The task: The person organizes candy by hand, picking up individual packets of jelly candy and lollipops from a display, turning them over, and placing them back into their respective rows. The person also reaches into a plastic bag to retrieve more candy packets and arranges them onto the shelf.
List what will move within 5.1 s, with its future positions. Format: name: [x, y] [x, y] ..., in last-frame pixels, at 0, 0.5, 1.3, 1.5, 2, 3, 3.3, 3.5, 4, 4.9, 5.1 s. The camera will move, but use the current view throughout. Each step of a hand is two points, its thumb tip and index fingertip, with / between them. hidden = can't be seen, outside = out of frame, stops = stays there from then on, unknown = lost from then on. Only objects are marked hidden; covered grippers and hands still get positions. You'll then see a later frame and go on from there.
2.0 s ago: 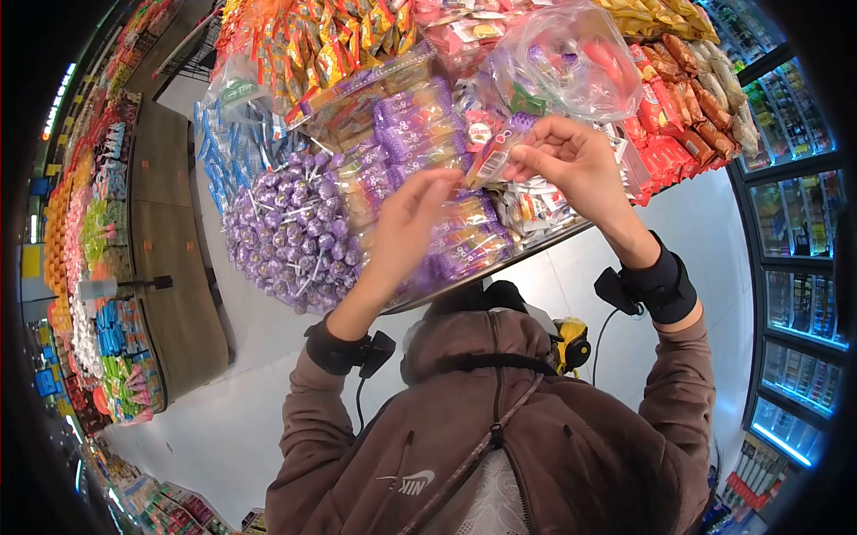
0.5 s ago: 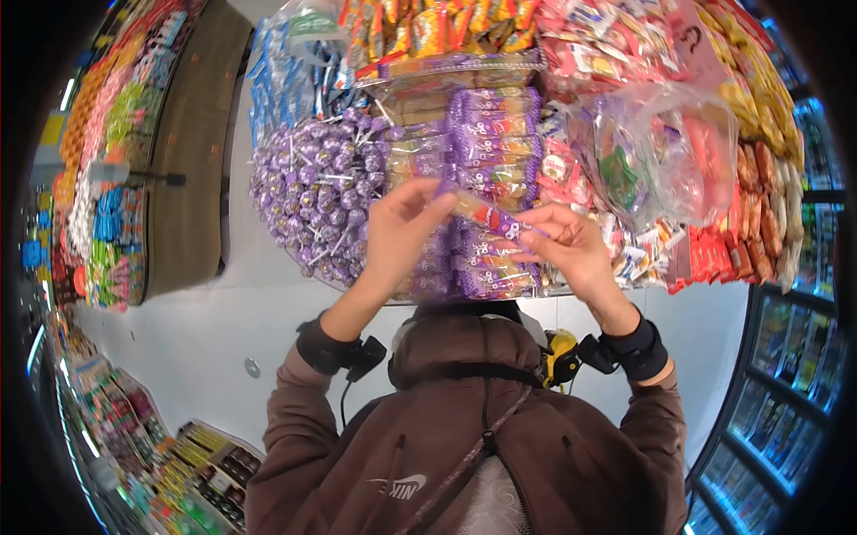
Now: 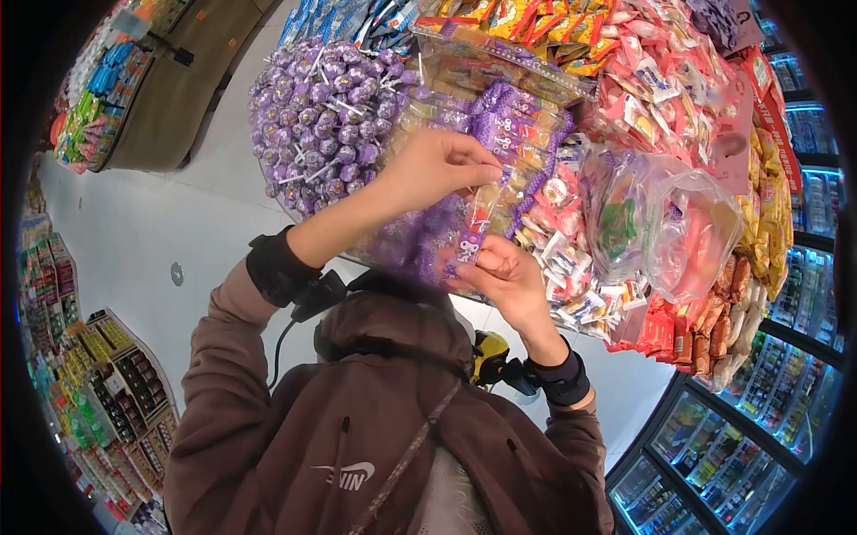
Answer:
purple jelly packet with red candy: [478, 222] [461, 220] [409, 205] [405, 204] [407, 189] [387, 167] [431, 128] [440, 134] [443, 137] hidden hidden
left hand: [496, 176]/[495, 173] [481, 169]/[484, 170] [425, 148]/[429, 152] [420, 146]/[424, 151] [400, 138]/[407, 133] [369, 176]/[384, 155] [410, 136]/[419, 130] [417, 140]/[427, 135] [418, 149]/[428, 144] [418, 197]/[421, 155] [421, 200]/[422, 156]
right hand: [463, 267]/[457, 244] [446, 267]/[441, 243] [399, 252]/[402, 228] [396, 251]/[400, 229] [419, 230]/[419, 210] [464, 235]/[458, 224] [463, 244]/[456, 233] [464, 248]/[456, 236] [473, 246]/[466, 236] [657, 215]/[659, 197] [644, 212]/[648, 194]

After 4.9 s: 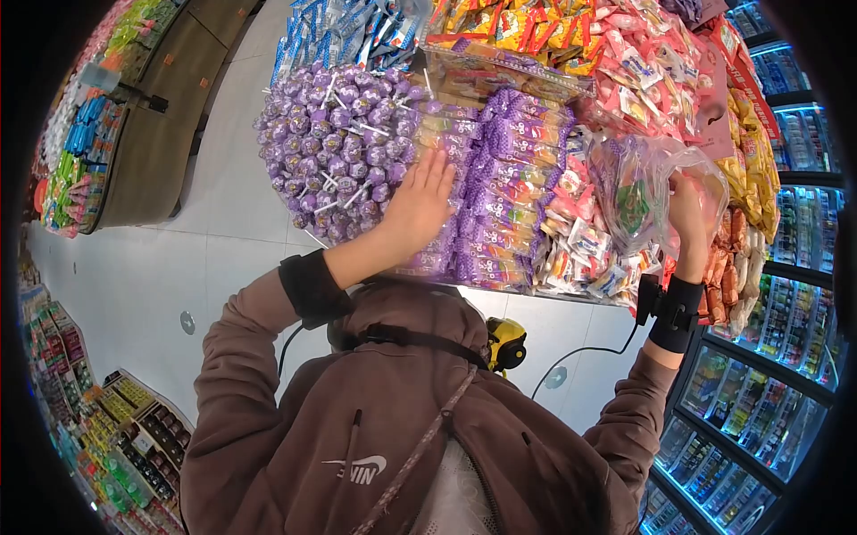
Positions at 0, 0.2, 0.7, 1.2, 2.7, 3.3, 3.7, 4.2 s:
left hand: [451, 207]/[448, 166] [453, 209]/[447, 168] [454, 212]/[450, 171] [463, 189]/[468, 154] [456, 230]/[460, 214] [448, 223]/[447, 218] [449, 232]/[447, 230] [450, 228]/[448, 218]
right hand: [659, 188]/[658, 172] [649, 188]/[649, 171] [647, 172]/[647, 161] [677, 169]/[681, 165] [531, 205]/[526, 210] [541, 197]/[533, 201] [544, 196]/[536, 205] [547, 195]/[541, 204]

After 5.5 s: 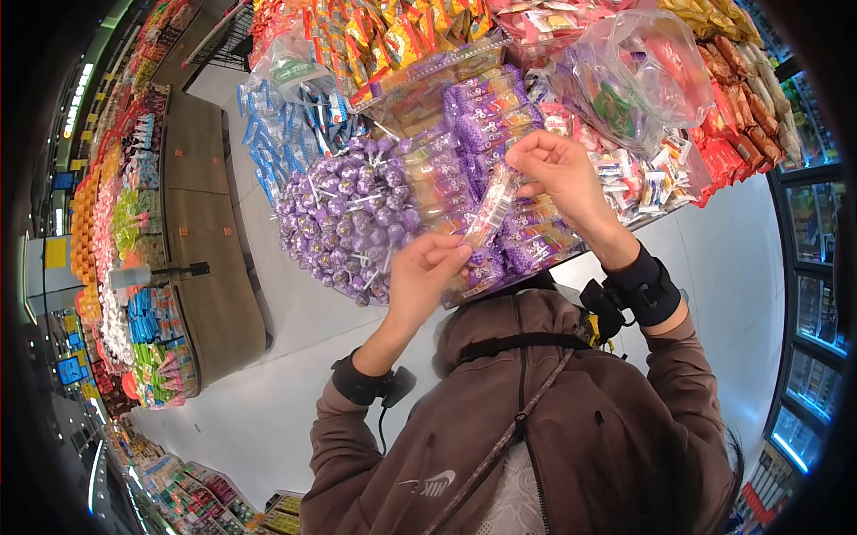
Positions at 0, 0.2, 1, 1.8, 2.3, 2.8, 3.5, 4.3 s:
purple jelly packet with red candy: [491, 205] [491, 206] [491, 209] [479, 204] [433, 198] [428, 195] [438, 191] [438, 191]
right hand: [513, 155]/[511, 156] [512, 157]/[510, 157] [513, 159]/[507, 158] [488, 202]/[474, 173] [458, 223]/[443, 211] [464, 208]/[446, 194] [673, 56]/[665, 43] [608, 52]/[603, 41]

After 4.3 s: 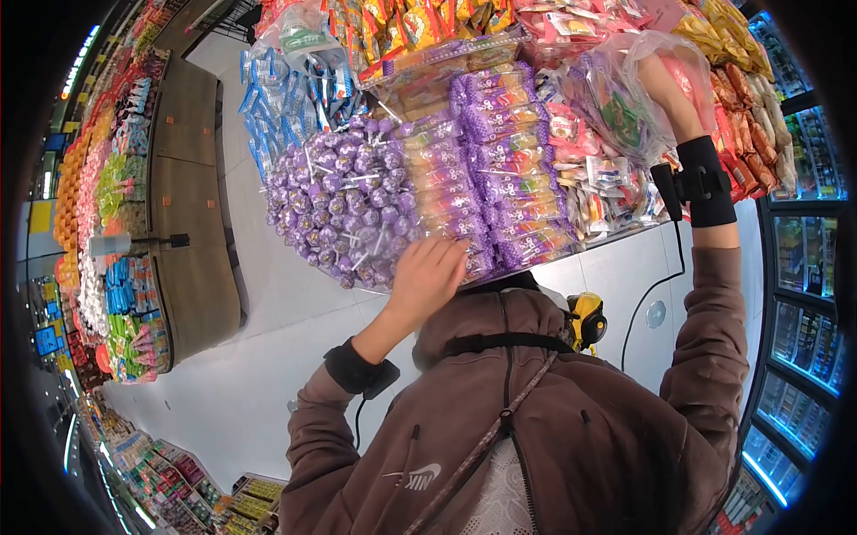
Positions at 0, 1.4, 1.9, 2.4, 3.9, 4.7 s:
purple jelly packet with orange candy: hidden [523, 168] [519, 183] [516, 208] [502, 189] [511, 207]
left hand: [461, 258]/[465, 244] [495, 196]/[505, 189] [502, 219]/[502, 215] [504, 245]/[499, 243] [457, 239]/[475, 214] [471, 247]/[475, 231]
right hand: [622, 63]/[618, 52] [532, 168]/[534, 162] [531, 177]/[509, 153] [532, 173]/[508, 175] [544, 169]/[509, 175] [537, 186]/[512, 178]

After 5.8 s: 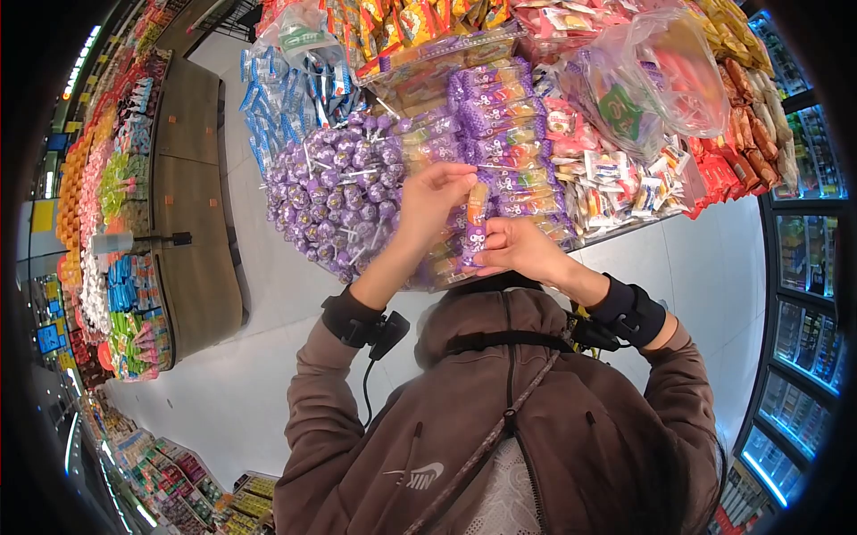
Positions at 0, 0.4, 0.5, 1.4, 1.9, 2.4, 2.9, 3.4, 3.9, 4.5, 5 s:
purple jelly packet with orange candy: [475, 225] [475, 224] [475, 223] [495, 243] [433, 134] [438, 136] [430, 143] stops
purple wrapped lollipop: [406, 124] [406, 124] [406, 124] [406, 124] [406, 124] [406, 124] [406, 124] [406, 108] [407, 86] [350, 110] [360, 109]
left hand: [471, 178]/[472, 171] [471, 177]/[471, 170] [469, 176]/[469, 169] [458, 243]/[472, 219] [420, 156]/[426, 143] [425, 160]/[432, 145] [435, 187]/[432, 155] [403, 125]/[405, 125] [400, 94]/[402, 83] [348, 116]/[343, 110] [359, 115]/[354, 108]
right hand: [478, 256]/[472, 247] [478, 254]/[469, 244] [480, 253]/[471, 244] [533, 234]/[519, 229] [555, 207]/[538, 203] [558, 205]/[543, 203] [557, 206]/[543, 203] [555, 209]/[541, 208] [561, 210]/[546, 208] [549, 208]/[535, 209] [544, 208]/[531, 208]

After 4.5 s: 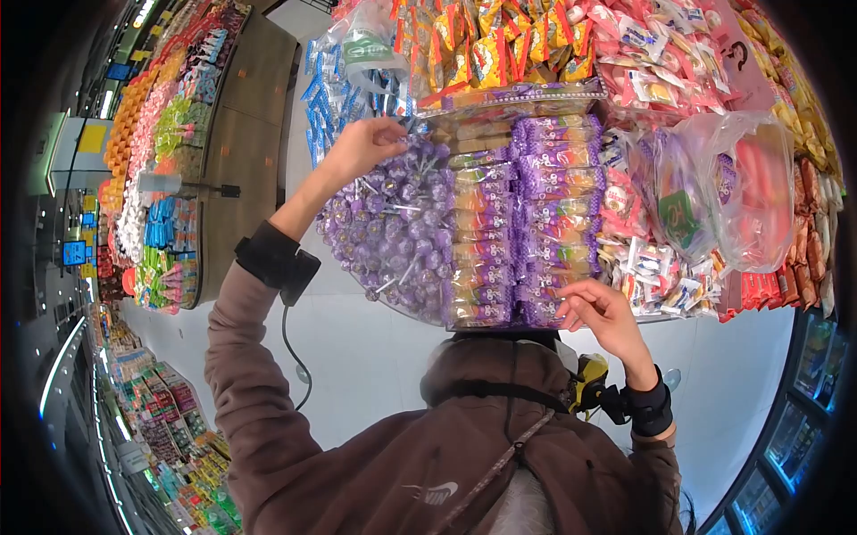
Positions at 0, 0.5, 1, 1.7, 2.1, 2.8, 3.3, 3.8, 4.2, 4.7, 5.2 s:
purple wrapped lollipop: [406, 139] [417, 139] [415, 157] hidden hidden hidden hidden hidden hidden hidden hidden
purple jelly packet with green candy: hidden hidden hidden hidden hidden hidden [747, 169] [770, 252] [512, 253] [504, 264] [497, 264]
left hand: [403, 147]/[400, 137] [414, 147]/[411, 137] [413, 164]/[413, 152] [394, 151]/[394, 146] [421, 208]/[421, 200] [449, 246]/[449, 226] [499, 245]/[472, 204] [506, 253]/[485, 210] [491, 295]/[497, 266] [488, 302]/[491, 281] [460, 266]/[462, 246]
right hand: [574, 300]/[562, 295] [570, 298]/[558, 293] [568, 298]/[555, 293] [666, 273]/[655, 260] [749, 192]/[744, 175] [694, 178]/[690, 167] [745, 183]/[748, 192] [754, 272]/[760, 279] [517, 271]/[531, 274] [508, 269]/[521, 244] [524, 273]/[529, 251]

